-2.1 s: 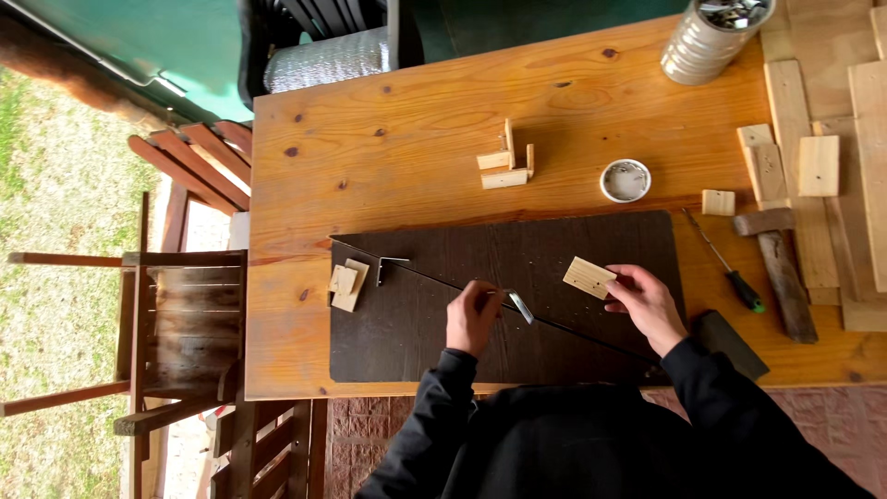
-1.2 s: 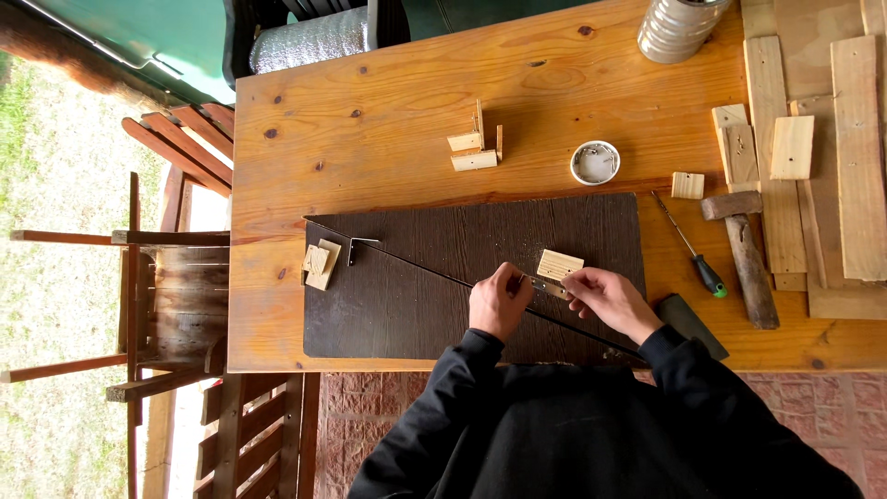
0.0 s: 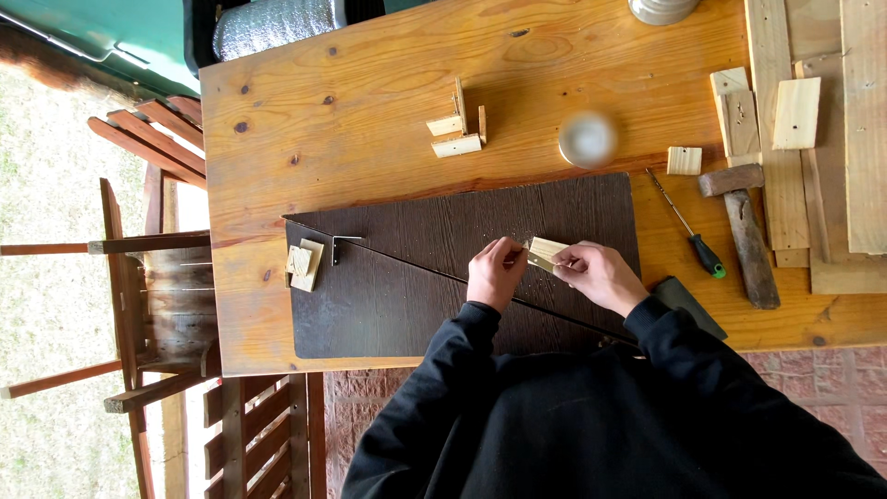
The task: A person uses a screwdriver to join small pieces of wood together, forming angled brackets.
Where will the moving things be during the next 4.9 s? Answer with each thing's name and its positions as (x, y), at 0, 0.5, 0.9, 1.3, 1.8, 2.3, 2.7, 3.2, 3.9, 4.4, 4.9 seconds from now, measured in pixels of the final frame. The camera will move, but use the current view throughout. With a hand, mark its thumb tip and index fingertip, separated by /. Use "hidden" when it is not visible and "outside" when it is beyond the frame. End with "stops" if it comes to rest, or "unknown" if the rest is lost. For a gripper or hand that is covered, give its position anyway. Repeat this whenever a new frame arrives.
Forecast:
small drilled wood piece: (547, 252) (551, 255) (550, 256) (545, 273) (549, 270) (547, 269) (545, 270) (543, 271) (547, 267) stops
metal L-bracket: (539, 261) (541, 272) (540, 268) (539, 272) (544, 286) (541, 284) (537, 281) (536, 282) (542, 276) (541, 271) (540, 262)
left hand: (526, 253)/(522, 251) (527, 262)/(522, 262) (523, 259)/(518, 262) (521, 263)/(515, 267) (535, 295)/(535, 282) (536, 295)/(533, 280) (526, 288)/(528, 276) (524, 289)/(527, 277) (528, 283)/(530, 271) (527, 277)/(529, 264) (526, 259)/(531, 242)
right hand: (558, 269)/(557, 266) (562, 265)/(559, 259) (573, 273)/(558, 265) (553, 283)/(551, 273) (568, 289)/(565, 288) (560, 284)/(560, 283) (557, 287)/(558, 286) (556, 285)/(556, 281) (564, 281)/(566, 274) (565, 280)/(566, 276) (559, 291)/(555, 285)

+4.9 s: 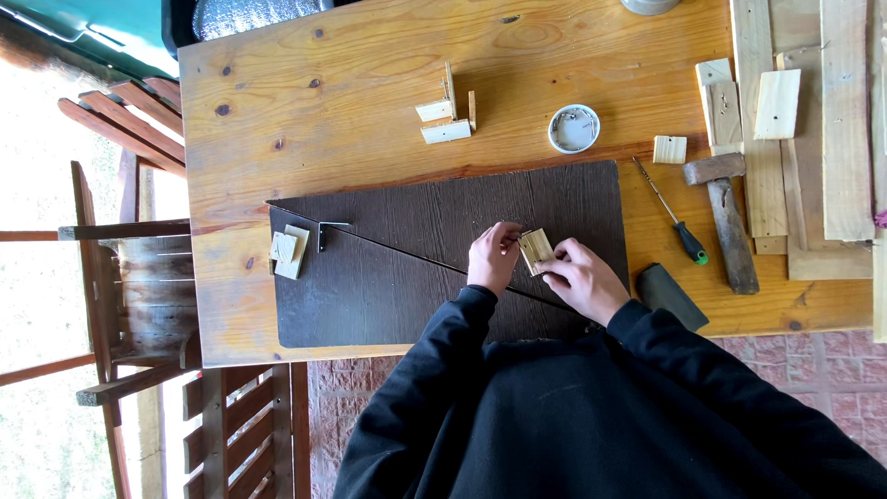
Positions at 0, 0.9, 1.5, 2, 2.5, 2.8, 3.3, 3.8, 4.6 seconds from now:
left hand: (514, 246)/(519, 229) (527, 263)/(522, 243) stops
right hand: (547, 277)/(543, 271) (549, 261)/(546, 248) (547, 262)/(543, 246) (536, 267)/(533, 247) stops

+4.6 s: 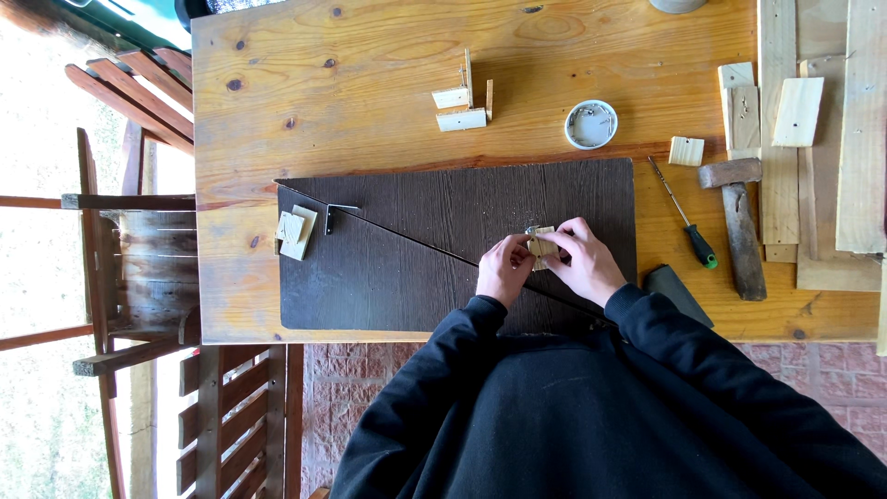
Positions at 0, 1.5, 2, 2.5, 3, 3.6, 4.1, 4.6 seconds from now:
right hand: (546, 261)/(542, 238) (545, 258)/(542, 237) (563, 217)/(557, 213) (593, 120)/(589, 117) (564, 163)/(571, 163) (535, 244)/(534, 239) stops

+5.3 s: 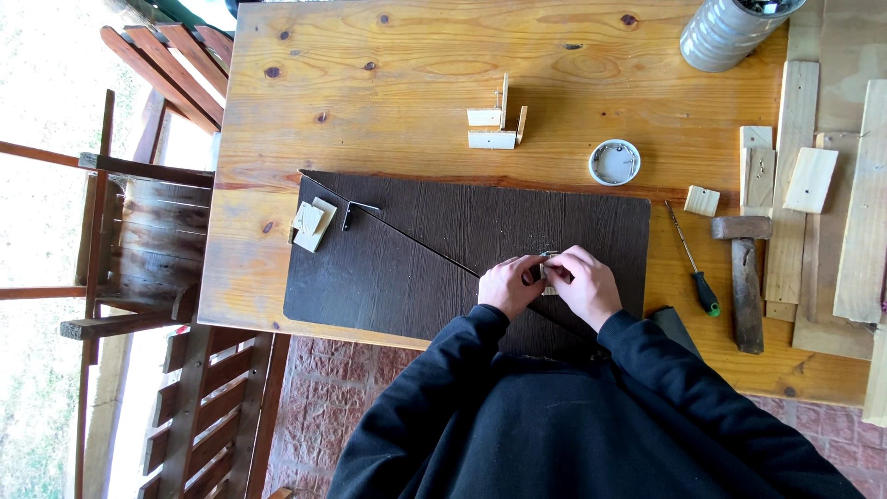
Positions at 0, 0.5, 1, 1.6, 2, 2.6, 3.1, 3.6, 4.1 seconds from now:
right hand: (546, 271)/(548, 266) (545, 271)/(549, 266) (546, 269)/(552, 265) (544, 270)/(549, 266) (544, 269)/(551, 263) (542, 268)/(553, 265) (545, 268)/(550, 267) (551, 265)/(558, 262) (662, 201)/(672, 205)

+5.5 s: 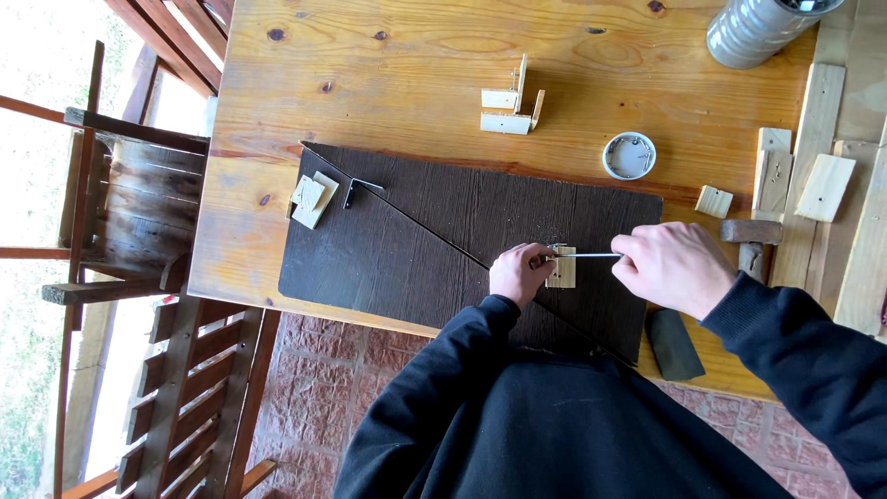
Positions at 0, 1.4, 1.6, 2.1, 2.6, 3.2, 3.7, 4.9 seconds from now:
green and black screwdriver: (617, 255) (576, 258) (573, 260) (570, 255) (567, 251) (568, 251) hidden hidden
right hand: (626, 256)/(640, 264) (583, 265)/(585, 250) (572, 276)/(574, 253) (573, 281)/(569, 280) (575, 254)/(573, 252) (582, 253)/(583, 246) (584, 264)/(572, 260) (576, 267)/(573, 264)

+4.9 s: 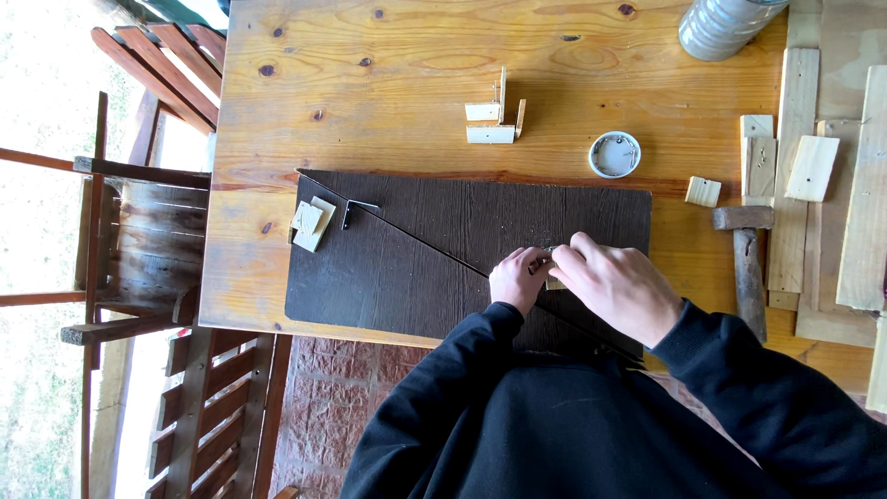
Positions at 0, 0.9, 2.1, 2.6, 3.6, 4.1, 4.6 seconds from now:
right hand: (566, 269)/(562, 266) (571, 260)/(561, 247) (577, 264)/(555, 252) (565, 263)/(554, 256) (569, 259)/(550, 240) (564, 256)/(574, 236) (580, 265)/(555, 243)

